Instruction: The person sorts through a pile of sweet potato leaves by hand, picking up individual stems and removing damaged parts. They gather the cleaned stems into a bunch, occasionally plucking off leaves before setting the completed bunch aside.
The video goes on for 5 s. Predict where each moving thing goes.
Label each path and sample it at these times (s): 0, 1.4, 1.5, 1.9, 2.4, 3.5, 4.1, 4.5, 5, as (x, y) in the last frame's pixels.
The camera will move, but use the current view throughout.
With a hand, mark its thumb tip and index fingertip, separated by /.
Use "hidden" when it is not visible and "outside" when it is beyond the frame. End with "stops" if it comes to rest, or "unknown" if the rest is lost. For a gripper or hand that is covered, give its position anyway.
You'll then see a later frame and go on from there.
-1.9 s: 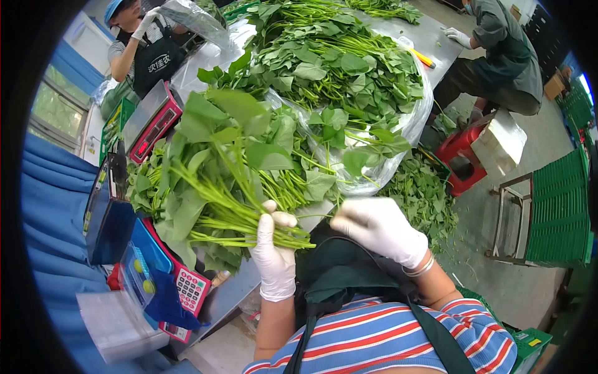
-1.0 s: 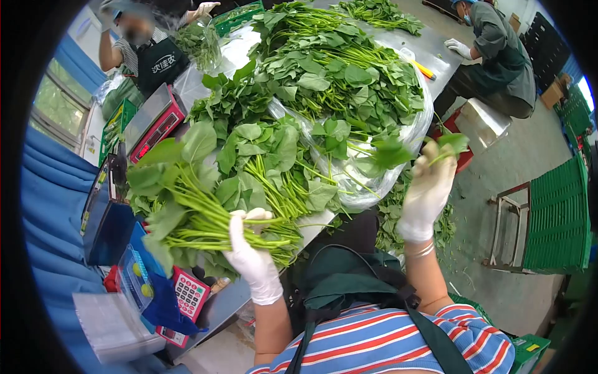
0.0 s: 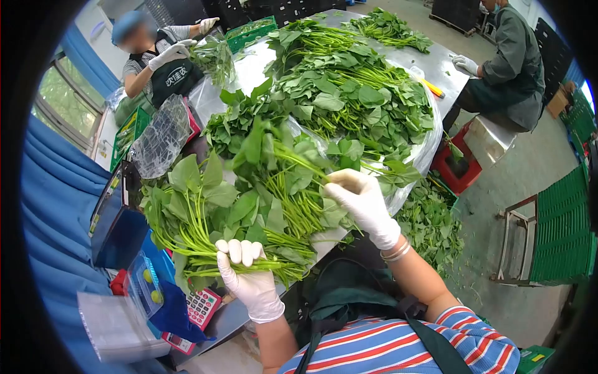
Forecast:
bunch of sweet potato leaves: (201, 224) (245, 227) (247, 227) (259, 214) (264, 212) (278, 210) (268, 213) (263, 206) (271, 209)
long leafy stems: (276, 154) (345, 123) (327, 139) (279, 195) hidden hidden hidden hidden hidden
single leaf with stalk: hidden hidden hidden hidden hidden (362, 167) (393, 220) (383, 240) (370, 238)
left hand: (218, 253)/(225, 254) (295, 223)/(290, 227) (311, 219)/(305, 222) (316, 225)/(308, 217) (325, 234)/(309, 233) (342, 228)/(324, 230) (317, 223)/(305, 231) (304, 219)/(294, 228) (317, 223)/(305, 231)
right hand: (329, 189)/(327, 183) (392, 199)/(384, 188) (379, 219)/(373, 207) (358, 237)/(352, 228) (349, 248)/(342, 219) (349, 220)/(348, 213) (383, 237)/(375, 243) (387, 219)/(375, 213) (382, 218)/(383, 238)

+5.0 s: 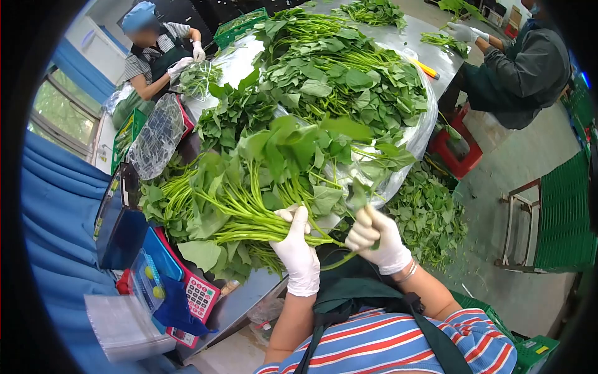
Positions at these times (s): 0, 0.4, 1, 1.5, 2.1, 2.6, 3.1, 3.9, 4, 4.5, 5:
bunch of sweet potato leaves: (254, 198) (239, 201) (255, 203) (256, 207) (266, 202) (270, 194) (308, 179) (321, 179) (320, 177) (293, 183) (301, 177)
broad-leaved stem: hidden hidden (301, 177) (392, 144) (417, 156) (404, 153) (365, 178) hidden hidden hidden hidden
small green leaf: hidden hidden hidden hidden hidden hidden hidden hidden (364, 199) (416, 250) hidden
left hand: (301, 210)/(289, 219) (300, 213)/(287, 222) (313, 220)/(297, 228) (301, 221)/(316, 224) (309, 217)/(318, 214) (318, 210)/(326, 211) (356, 210)/(346, 198) (359, 212)/(348, 196) (359, 215)/(351, 199) (343, 204)/(338, 197) (348, 208)/(338, 196)
right hand: (369, 203)/(370, 224) (402, 218)/(400, 223) (331, 252)/(332, 237) (398, 214)/(378, 223) (397, 240)/(387, 262) (392, 244)/(387, 267) (372, 259)/(373, 280) (366, 228)/(370, 223) (370, 225)/(371, 223) (383, 248)/(383, 241) (391, 229)/(378, 256)

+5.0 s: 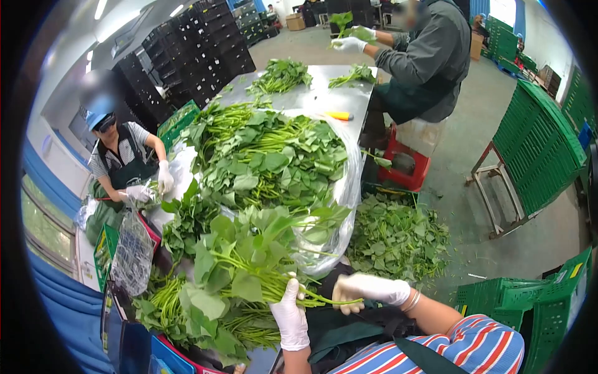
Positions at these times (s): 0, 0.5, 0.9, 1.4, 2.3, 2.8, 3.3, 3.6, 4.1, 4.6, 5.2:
bunch of sweet potato leaves: (248, 269) (229, 292) (229, 298) (215, 310) (187, 337) (206, 326) (209, 323) (220, 314) (224, 312) (219, 309) (211, 316)
leafy stem: (280, 271) (266, 261) (262, 228) hidden hidden hidden hidden hidden hidden hidden hidden
few leafy stems: hidden hidden hidden hidden (273, 244) (250, 268) (226, 284) (225, 309) hidden hidden hidden
left hand: (294, 280)/(284, 273) (288, 287)/(290, 284) (294, 293)/(290, 273) (270, 317)/(272, 311) (225, 335)/(222, 329) (250, 320)/(246, 319) (264, 316)/(251, 311) (264, 311)/(255, 308) (273, 308)/(263, 308) (271, 308)/(259, 309) (260, 305)/(261, 299)
right hand: (338, 283)/(339, 307) (344, 279)/(338, 293) (320, 295)/(320, 294) (310, 313)/(305, 300) (292, 290)/(298, 293) (287, 320)/(285, 322) (286, 321)/(285, 313) (289, 324)/(289, 314) (288, 305)/(291, 306) (288, 315)/(283, 317) (281, 304)/(271, 293)

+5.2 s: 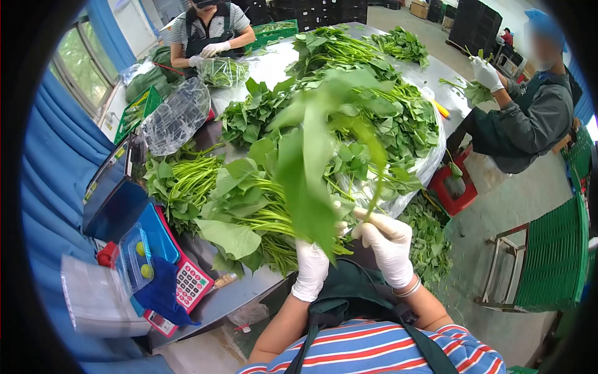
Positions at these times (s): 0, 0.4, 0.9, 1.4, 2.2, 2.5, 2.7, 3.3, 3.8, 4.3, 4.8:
bunch of sweet potato leaves: (262, 208) (275, 203) (307, 212) (295, 214) (208, 225) (205, 225) (200, 224) (209, 223) (220, 219) (219, 220) (235, 207)
thin leafy sprig: hidden hidden hidden hidden hidden hidden (306, 175) (363, 135) (448, 185) hidden hidden
few leafy stems: hidden hidden hidden hidden hidden hidden hidden hidden (306, 176) (330, 129) (315, 130)
left hand: (329, 221)/(330, 215) (337, 229)/(341, 218) (354, 253)/(348, 235) (338, 256)/(336, 240) (243, 238)/(250, 250) (241, 240)/(248, 251) (235, 242)/(241, 254) (247, 241)/(253, 253) (257, 236)/(262, 247) (263, 235)/(268, 246) (299, 203)/(297, 189)
right hand: (362, 228)/(357, 212) (346, 242)/(345, 228) (342, 261)/(345, 215) (321, 269)/(329, 234) (305, 218)/(313, 210) (305, 204)/(310, 200) (314, 197)/(319, 198) (397, 175)/(394, 176) (334, 216)/(333, 217) (358, 164)/(357, 168) (341, 205)/(346, 201)

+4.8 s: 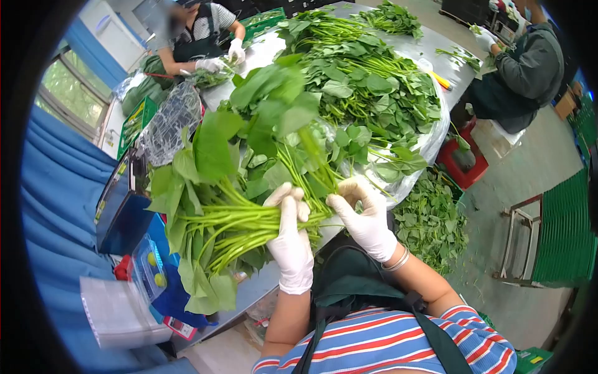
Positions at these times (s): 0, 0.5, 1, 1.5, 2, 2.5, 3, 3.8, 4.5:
bunch of sweet potato leaves: (224, 213) (243, 206) (258, 196) (251, 196) (229, 209) (212, 226) (205, 223) (245, 217) (277, 207)
few leafy stems: (294, 122) (282, 153) (294, 164) (284, 161) hidden hidden hidden hidden hidden
loose leaves with stalks: hidden hidden (347, 139) (343, 145) (456, 159) hidden hidden hidden hidden
few leafy stems: hidden hidden hidden hidden hidden (291, 170) (287, 149) (361, 111) (297, 182)
left hand: (288, 201)/(285, 186) (310, 203)/(307, 193) (316, 207)/(314, 199) (313, 199)/(309, 194) (272, 207)/(278, 198) (245, 218)/(254, 209) (247, 222)/(255, 216) (295, 212)/(295, 204) (337, 226)/(328, 212)
right hand: (334, 197)/(339, 192) (321, 213)/(316, 198) (331, 201)/(331, 192) (362, 180)/(352, 178) (441, 180)/(443, 166) (391, 195)/(391, 194) (325, 177)/(332, 175) (388, 187)/(382, 181) (354, 229)/(353, 220)

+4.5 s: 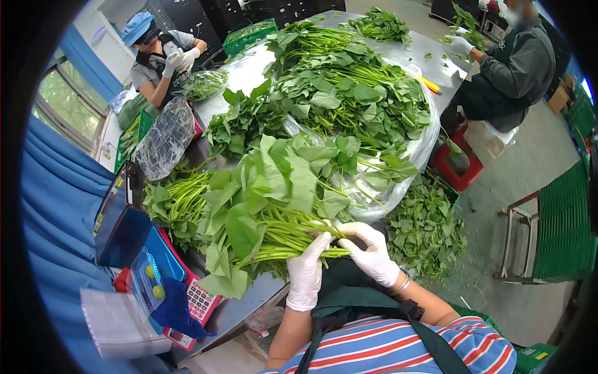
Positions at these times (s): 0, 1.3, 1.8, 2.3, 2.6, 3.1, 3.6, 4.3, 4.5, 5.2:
bunch of sweet potato leaves: (266, 220) (258, 229) (263, 226) (270, 220) (243, 229) (215, 243) (225, 234) (231, 230) (232, 228) (245, 211)
few leafy stems: (280, 196) (316, 192) (381, 166) (303, 210) hidden hidden hidden hidden hidden hidden
large-leaved stems: hidden hidden hidden hidden hidden (295, 175) (314, 151) (323, 155) (366, 119) (341, 155)
left hand: (325, 237)/(316, 224) (327, 236)/(323, 227) (323, 231)/(326, 225) (340, 240)/(332, 226) (294, 234)/(299, 231) (255, 241)/(261, 242) (268, 233)/(271, 231) (277, 231)/(279, 230) (280, 229)/(282, 227) (297, 212)/(293, 206)
right hand: (343, 239)/(342, 231) (350, 236)/(341, 232) (365, 240)/(348, 244) (344, 245)/(338, 238) (329, 249)/(322, 234) (301, 211)/(313, 209) (329, 186)/(334, 182) (374, 161)/(373, 151) (406, 148)/(407, 138) (357, 200)/(352, 190)

